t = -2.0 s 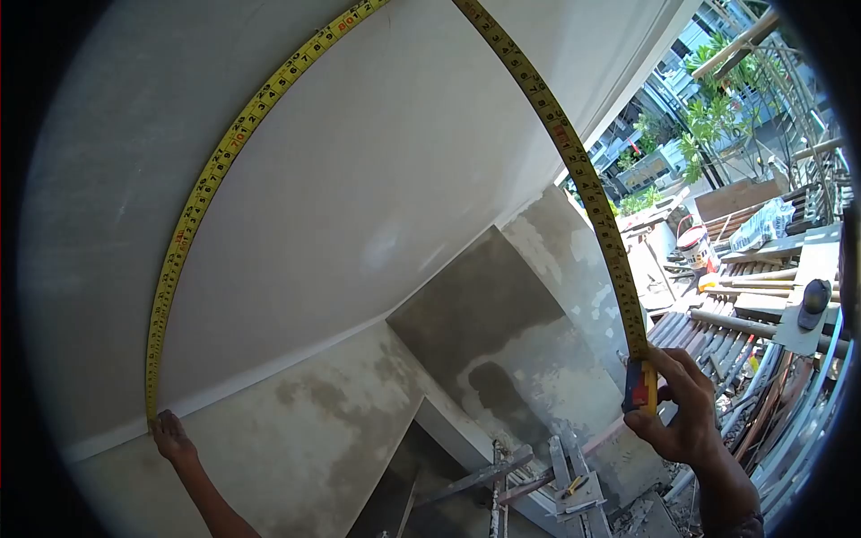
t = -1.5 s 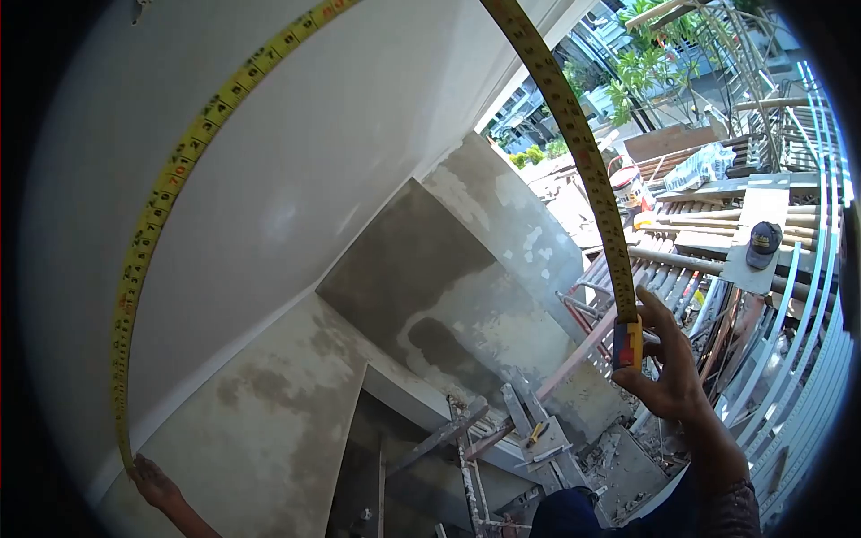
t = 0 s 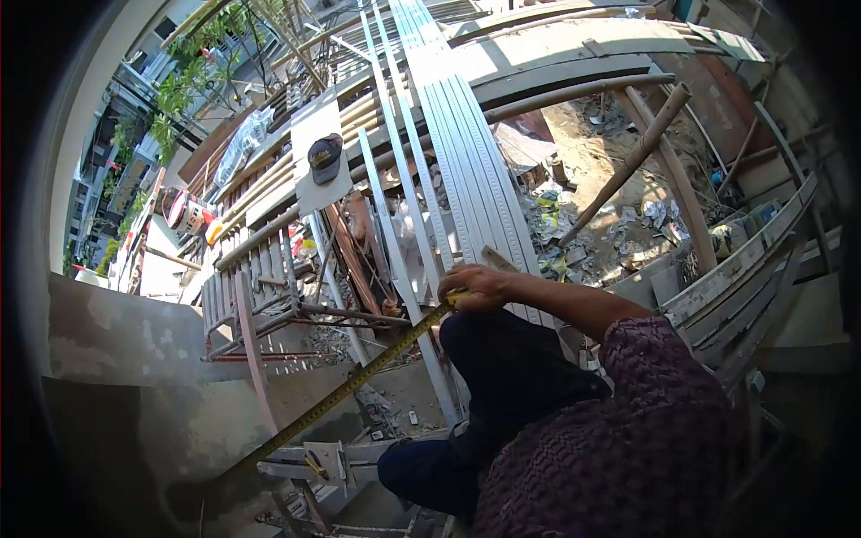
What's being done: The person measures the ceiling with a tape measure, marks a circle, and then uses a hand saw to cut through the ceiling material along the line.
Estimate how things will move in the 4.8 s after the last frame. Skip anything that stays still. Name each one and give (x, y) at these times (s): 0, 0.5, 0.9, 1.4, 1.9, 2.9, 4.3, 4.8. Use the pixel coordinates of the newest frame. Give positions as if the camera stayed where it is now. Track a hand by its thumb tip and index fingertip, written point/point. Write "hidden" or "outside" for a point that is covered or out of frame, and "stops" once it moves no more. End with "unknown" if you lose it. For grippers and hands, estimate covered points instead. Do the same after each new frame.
yellow tape measure: hidden (513, 323) (468, 318) (466, 323) (471, 328) (507, 297) stops

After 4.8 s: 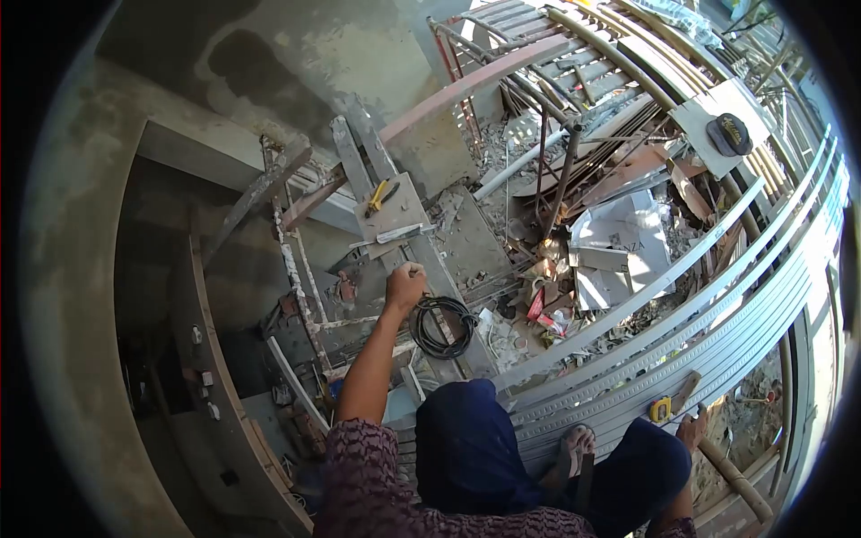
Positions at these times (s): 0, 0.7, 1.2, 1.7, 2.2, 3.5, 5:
hand saw with a thin hacksaw blade: (398, 234) (433, 216) (646, 324) (658, 354) hidden hidden hidden
left hand: (424, 271)/(420, 265) (434, 230)/(428, 228) (648, 314)/(639, 295) (655, 311)/(657, 311) (665, 329)/(663, 331) unknown
right hand: (689, 413)/(701, 401) (724, 456)/(729, 451) (653, 362)/(655, 317) (642, 399)/(642, 370) (684, 364)/(671, 321) unknown

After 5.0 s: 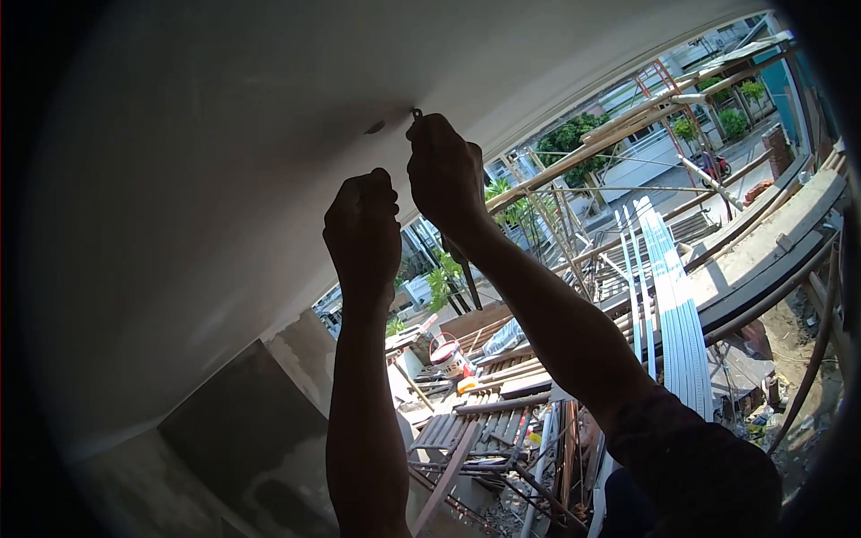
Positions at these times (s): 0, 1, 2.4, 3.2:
hand saw with a thin hacksaw blade: (449, 231) (428, 188) (450, 209) (466, 228)
left hand: (384, 170)/(390, 179) (381, 144)/(391, 148) (375, 134)/(387, 135) (382, 148)/(400, 141)
right hand: (416, 127)/(421, 135) (401, 150)/(423, 137) (396, 145)/(417, 143) (399, 141)/(409, 137)

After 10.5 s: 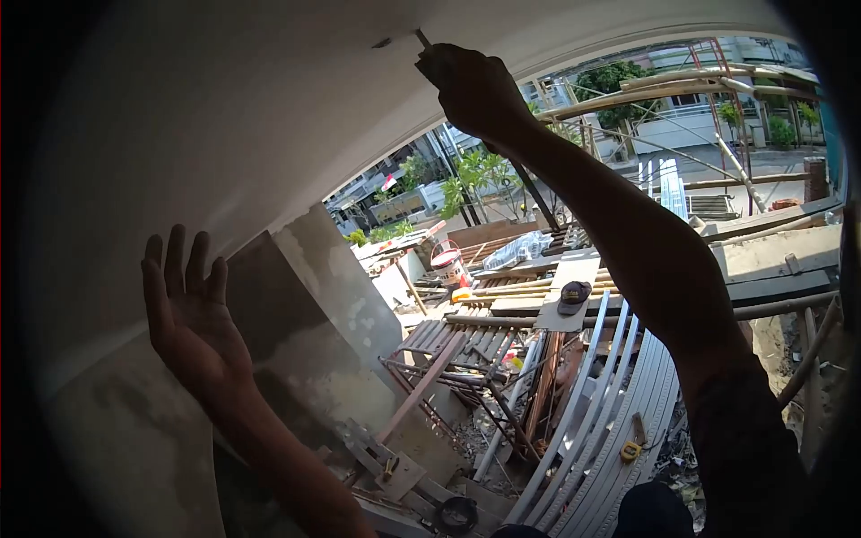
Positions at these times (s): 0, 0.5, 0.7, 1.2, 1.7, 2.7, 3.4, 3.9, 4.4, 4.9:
hand saw with a thin hacksaw blade: (484, 128) (469, 123) (467, 113) (463, 96) (468, 97) (455, 93) (448, 94) stops
left hand: (146, 264)/(163, 236) (112, 423)/(111, 369) (204, 498)/(190, 458) (454, 533)/(444, 527) outside outside stops
right hand: (442, 81)/(422, 58) (442, 73)/(443, 74) (450, 72)/(449, 76) (451, 62)/(451, 70) (453, 69)/(455, 71) (451, 69)/(452, 78) (439, 67)/(443, 75) (433, 68)/(436, 73) unknown

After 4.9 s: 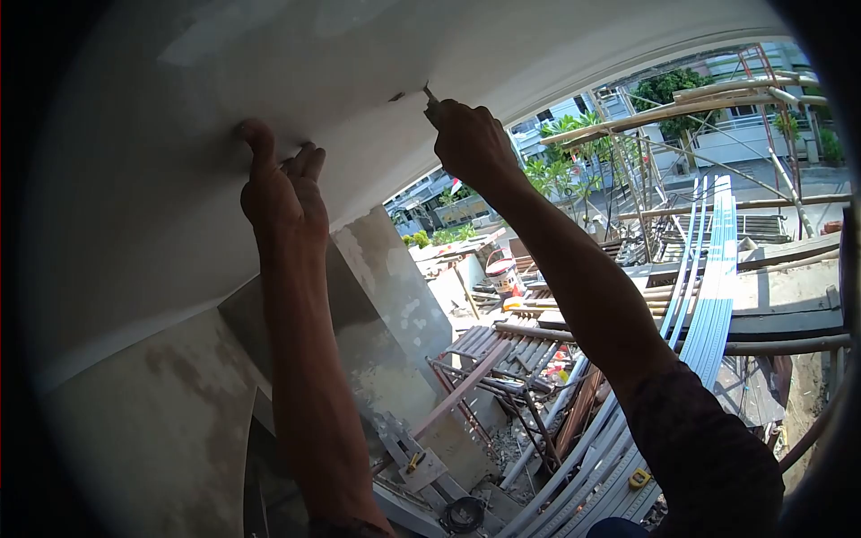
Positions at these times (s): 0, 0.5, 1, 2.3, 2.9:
hand saw with a thin hacksaw blade: (455, 137) (453, 138) (455, 144) (472, 170) (472, 165)
left hand: (248, 118)/(273, 141) (247, 116)/(266, 136) (249, 116)/(258, 125) (258, 116)/(267, 130) (287, 205)/(298, 190)

